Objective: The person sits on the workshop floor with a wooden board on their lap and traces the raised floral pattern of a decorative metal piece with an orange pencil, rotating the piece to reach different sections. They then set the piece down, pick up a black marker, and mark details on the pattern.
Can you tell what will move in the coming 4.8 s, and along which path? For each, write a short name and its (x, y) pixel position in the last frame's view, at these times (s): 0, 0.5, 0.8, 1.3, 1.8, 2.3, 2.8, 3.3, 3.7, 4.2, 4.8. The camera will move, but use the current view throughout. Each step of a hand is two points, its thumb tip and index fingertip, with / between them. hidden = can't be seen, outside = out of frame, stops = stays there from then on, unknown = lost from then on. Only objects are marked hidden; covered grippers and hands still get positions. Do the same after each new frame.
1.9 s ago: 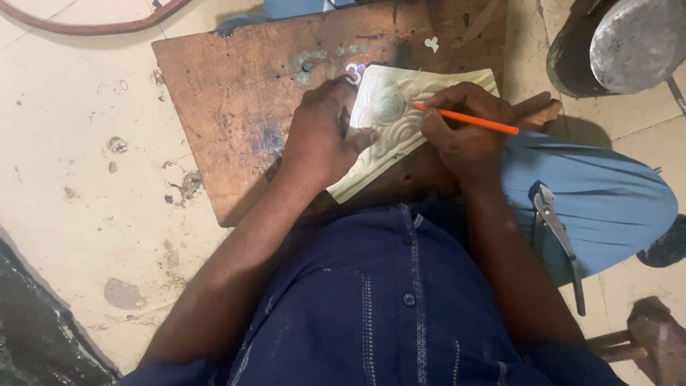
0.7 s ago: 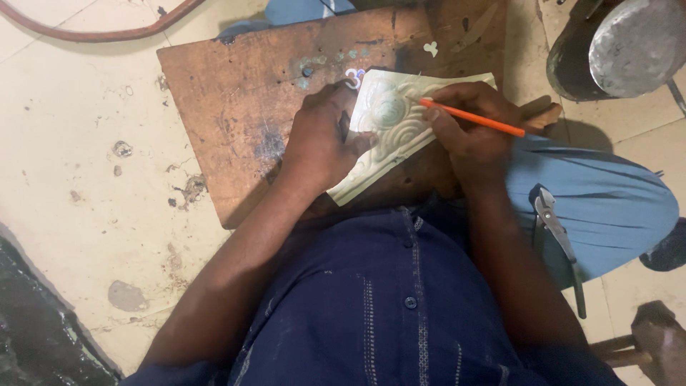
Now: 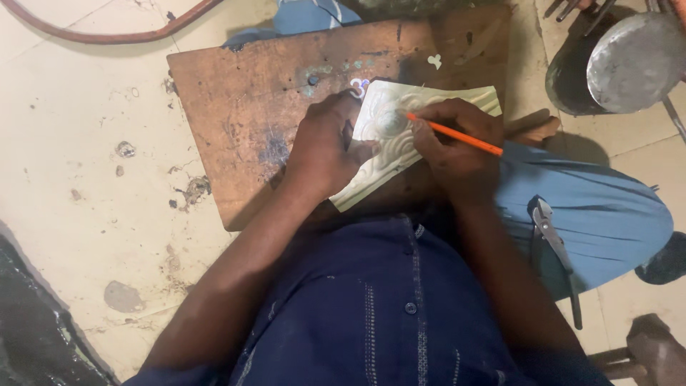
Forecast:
orange pencil: (454, 134) (456, 130) (459, 128) (455, 129) (457, 126) (456, 126) (457, 128) (457, 127) (458, 126) (456, 126) (521, 126)
right hand: (419, 121)/(422, 114) (421, 118)/(427, 114) (422, 117)/(426, 111) (422, 119)/(426, 113) (422, 116)/(426, 109) (422, 116)/(425, 111) (421, 117)/(425, 110) (423, 117)/(426, 112) (423, 117)/(426, 110) (422, 116)/(425, 109) (492, 116)/(497, 107)

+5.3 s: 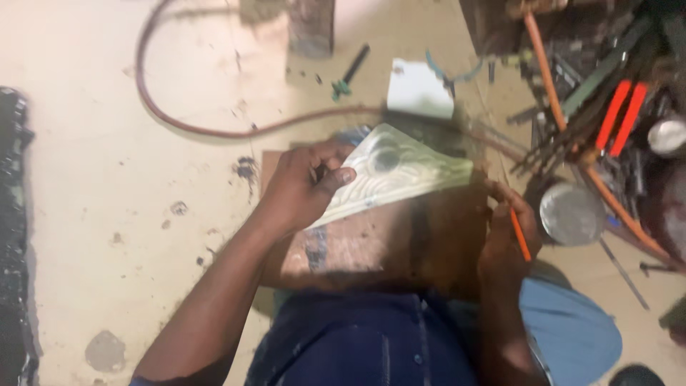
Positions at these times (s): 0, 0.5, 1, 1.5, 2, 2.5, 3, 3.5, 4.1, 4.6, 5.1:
embossed decorative metal piece: (390, 176) (376, 167) (366, 170) (370, 186) (386, 210) (403, 182) (425, 209) (429, 213) (431, 218) (482, 225) (466, 228)
orange pencil: (518, 231) (540, 194) (544, 191) (543, 202) (534, 216) (446, 235) (485, 255) (485, 285) (475, 289) (506, 297) (482, 297)
left hand: (353, 175)/(352, 151) (312, 166)/(315, 140) (291, 178)/(303, 152) (304, 194)/(321, 168) (339, 205)/(353, 184) (365, 215)/(364, 179) (375, 197)/(391, 185) (380, 199)/(394, 191) (385, 201)/(402, 192) (472, 184)/(481, 185) (463, 180)/(464, 186)
right hand: (504, 204)/(499, 188) (484, 174)/(506, 152) (487, 168)/(513, 146) (489, 181)/(507, 163) (486, 195)/(505, 182) (415, 212)/(413, 195) (440, 236)/(448, 206) (437, 274)/(446, 237) (430, 283)/(441, 245) (470, 267)/(472, 258) (448, 274)/(447, 252)

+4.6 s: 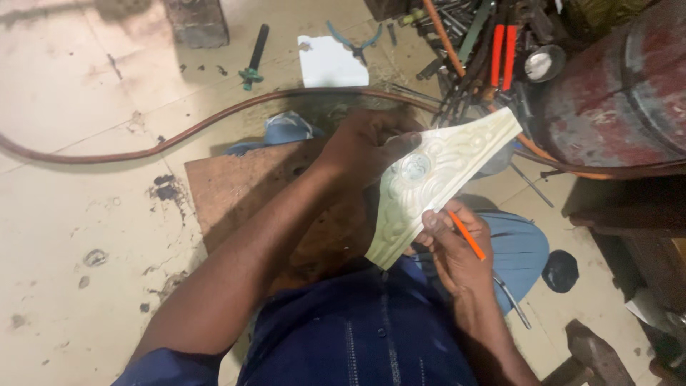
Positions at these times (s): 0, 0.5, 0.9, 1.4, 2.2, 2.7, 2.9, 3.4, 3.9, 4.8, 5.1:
embossed decorative metal piece: (429, 177) (416, 184) (357, 196) (364, 191) stops
orange pencil: (464, 233) (444, 240) (517, 287) (586, 287) (549, 294) (529, 298) (529, 298) (529, 298) (529, 298) hidden hidden
black marker: hidden hidden hidden hidden hidden hidden hidden hidden hidden (414, 313) (503, 218)
left hand: (415, 142)/(422, 140) (406, 140)/(406, 146) (343, 161)/(347, 167) (330, 156)/(331, 140) (271, 170)/(273, 157) (240, 202)/(242, 189) (212, 208)/(214, 192) (230, 203)/(231, 193) (234, 204)/(233, 185) (337, 305)/(336, 306) (234, 249)/(262, 196)
right hand: (429, 217)/(428, 208) (412, 230)/(405, 211) (495, 259)/(484, 243) (565, 262)/(567, 250) (495, 283)/(493, 273) (518, 125)/(506, 107) (509, 124)/(495, 114) (509, 121)/(497, 111) (543, 110)/(552, 110) (374, 316)/(375, 299) (485, 212)/(482, 200)

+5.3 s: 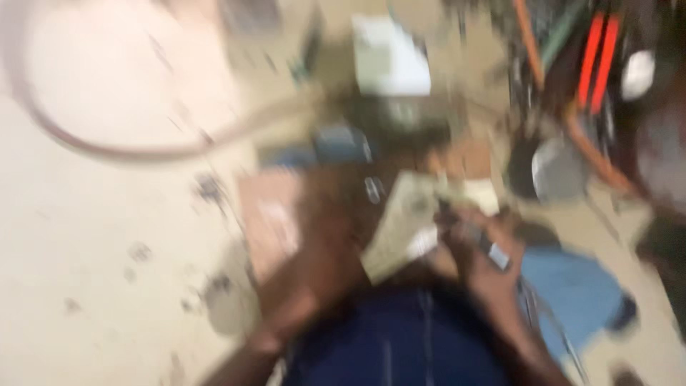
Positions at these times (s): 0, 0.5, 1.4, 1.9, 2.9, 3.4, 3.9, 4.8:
black marker: (475, 235) (440, 215) (452, 215) (432, 224) (456, 228) stops
left hand: (350, 249)/(362, 219) (388, 243)/(379, 206) (396, 240)/(383, 183) (380, 241)/(377, 194) (397, 290)/(380, 225) stops
right hand: (455, 232)/(455, 213) (422, 206)/(418, 189) (440, 194)/(427, 181) (412, 216)/(404, 203) (430, 224)/(435, 214) (429, 220)/(435, 209) stops

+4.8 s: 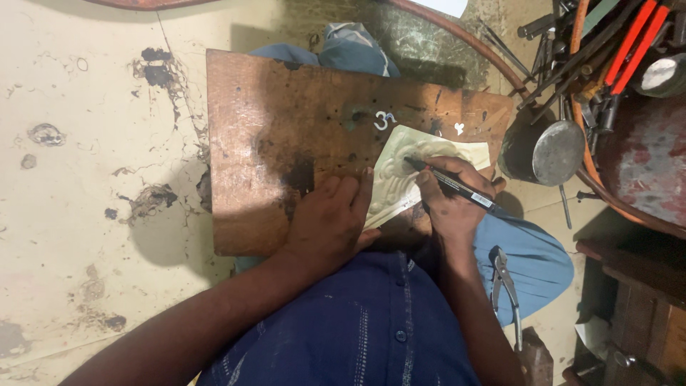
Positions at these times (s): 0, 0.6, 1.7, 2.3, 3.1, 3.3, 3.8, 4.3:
right hand: (424, 171)/(434, 159) (425, 175)/(432, 163) (430, 174)/(436, 162) (432, 174)/(439, 163) (433, 172)/(438, 163) (433, 173)/(441, 163) (439, 175)/(445, 165) (431, 176)/(438, 166)

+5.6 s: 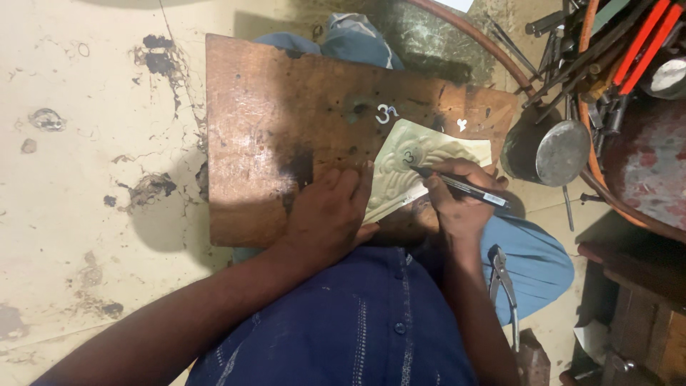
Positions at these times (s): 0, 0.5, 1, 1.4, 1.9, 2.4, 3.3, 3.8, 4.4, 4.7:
right hand: (432, 178)/(441, 167) (420, 174)/(432, 163) (426, 176)/(435, 166) (436, 178)/(443, 167) (435, 173)/(444, 164) (435, 169)/(443, 159) (434, 170)/(443, 162) (429, 173)/(442, 166) (440, 166)/(448, 156) (425, 164)/(435, 151)

